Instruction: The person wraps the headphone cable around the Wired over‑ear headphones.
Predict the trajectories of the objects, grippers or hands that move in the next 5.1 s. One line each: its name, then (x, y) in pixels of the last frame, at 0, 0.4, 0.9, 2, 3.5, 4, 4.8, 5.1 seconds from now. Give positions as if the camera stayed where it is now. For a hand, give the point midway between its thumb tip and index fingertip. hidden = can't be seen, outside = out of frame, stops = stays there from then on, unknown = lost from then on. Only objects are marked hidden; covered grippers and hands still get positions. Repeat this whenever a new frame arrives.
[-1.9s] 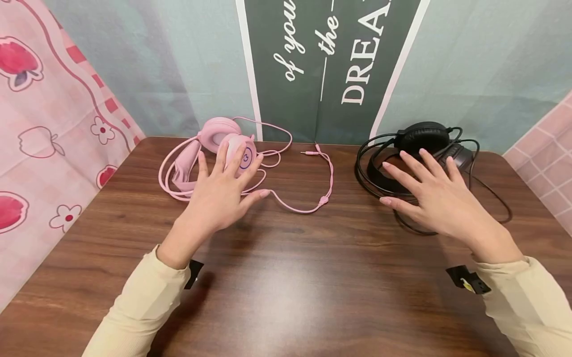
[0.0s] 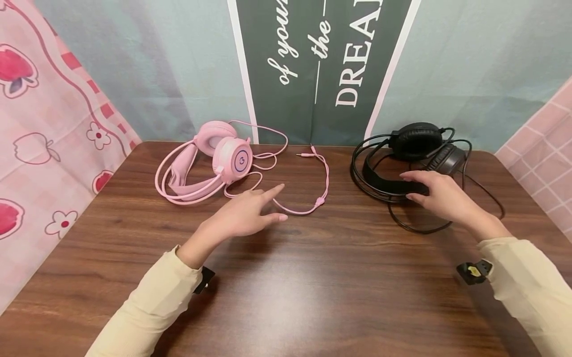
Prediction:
black wired over-ear headphones: (414, 160) (413, 161) (413, 162) (388, 170) (345, 182) stops
left hand: (291, 201) (287, 203) (286, 199) (285, 192) (287, 180) (297, 166) (295, 183) (298, 182)
right hand: (414, 186) (409, 189) (408, 191) (370, 202) (319, 218) (321, 218) (350, 192) (370, 184)

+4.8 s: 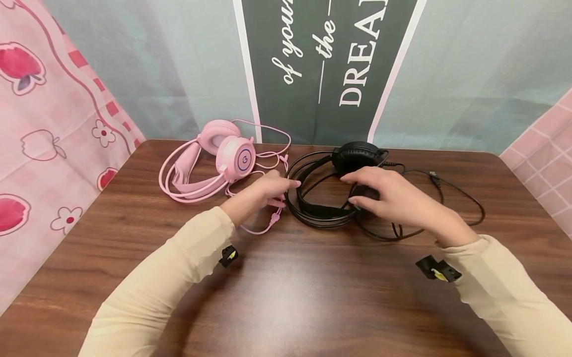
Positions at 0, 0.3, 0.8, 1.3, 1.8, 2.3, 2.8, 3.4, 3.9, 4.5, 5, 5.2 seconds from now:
left hand: (298, 182) (302, 181) (304, 174) (308, 172) (301, 179) (298, 178) (292, 177) (290, 189) (286, 186) (286, 192) (286, 183) (288, 187)
right hand: (353, 191) (374, 183) (398, 174) (408, 173) (415, 172) (418, 174) (417, 175) (422, 175) (418, 173) stops

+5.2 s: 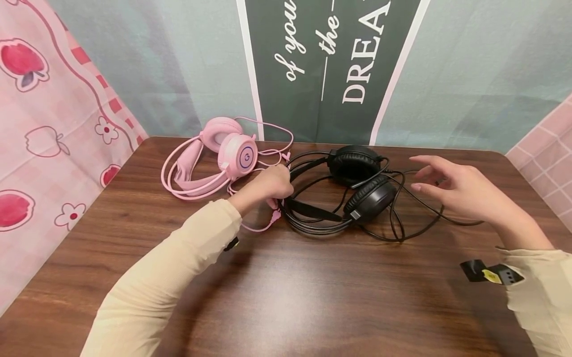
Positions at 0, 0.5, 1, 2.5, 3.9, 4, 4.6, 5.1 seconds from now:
black wired over-ear headphones: (344, 186) (340, 187) (340, 187) (341, 186) (326, 155) (326, 152) (306, 138) (297, 138)
left hand: (289, 186) (288, 181) (288, 186) (288, 189) (267, 169) (266, 169) (250, 166) (240, 165)
right hand: (421, 173) (421, 174) (419, 175) (424, 175) (398, 208) (394, 214) (415, 209) (440, 195)

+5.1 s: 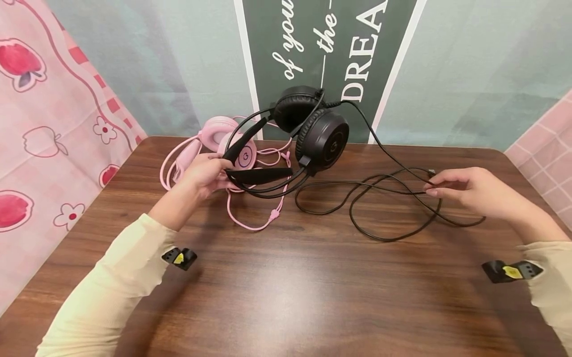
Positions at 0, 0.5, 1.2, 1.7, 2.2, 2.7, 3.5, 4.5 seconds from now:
black wired over-ear headphones: (295, 137) (286, 140) (286, 137) (287, 140) (295, 153) (307, 171) (323, 189) (340, 204)
left hand: (238, 164) (227, 165) (227, 165) (226, 164) (233, 164) (244, 170) (259, 172) (276, 178)
right hand: (438, 193) (464, 173) (454, 179) (452, 178) (442, 157) (432, 140) (412, 135) (392, 142)

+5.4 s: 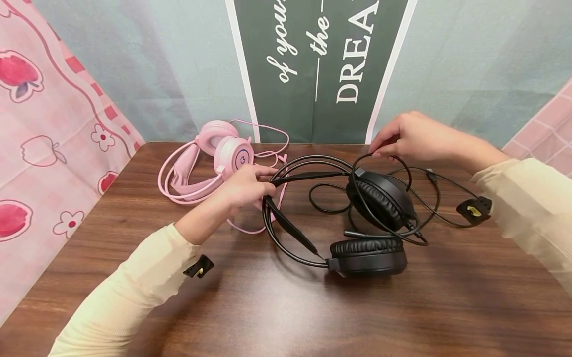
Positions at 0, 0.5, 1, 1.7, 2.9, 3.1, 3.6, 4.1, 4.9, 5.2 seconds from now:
black wired over-ear headphones: (349, 218) (349, 219) (348, 218) (349, 216) (326, 183) (322, 176) (312, 165) (308, 156) (303, 152) (301, 152)
left hand: (283, 185) (284, 186) (285, 184) (284, 183) (256, 176) (252, 173) (246, 176) (243, 174) stops
right hand: (380, 154) (381, 161) (384, 158) (381, 165) (407, 173) (404, 174) stops

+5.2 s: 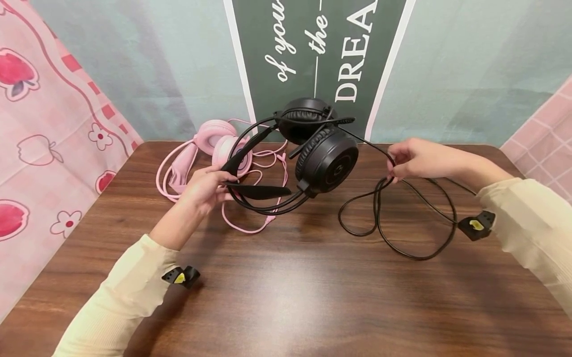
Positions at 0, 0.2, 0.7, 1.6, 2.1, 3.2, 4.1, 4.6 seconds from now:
black wired over-ear headphones: (299, 152) (299, 149) (291, 145) (290, 142) (288, 141) (282, 137) stops
left hand: (238, 171) (238, 171) (233, 172) (232, 171) (231, 171) stops
right hand: (401, 173) (400, 171) (395, 173) (399, 167) (404, 159) (405, 160) (421, 163) (425, 166)

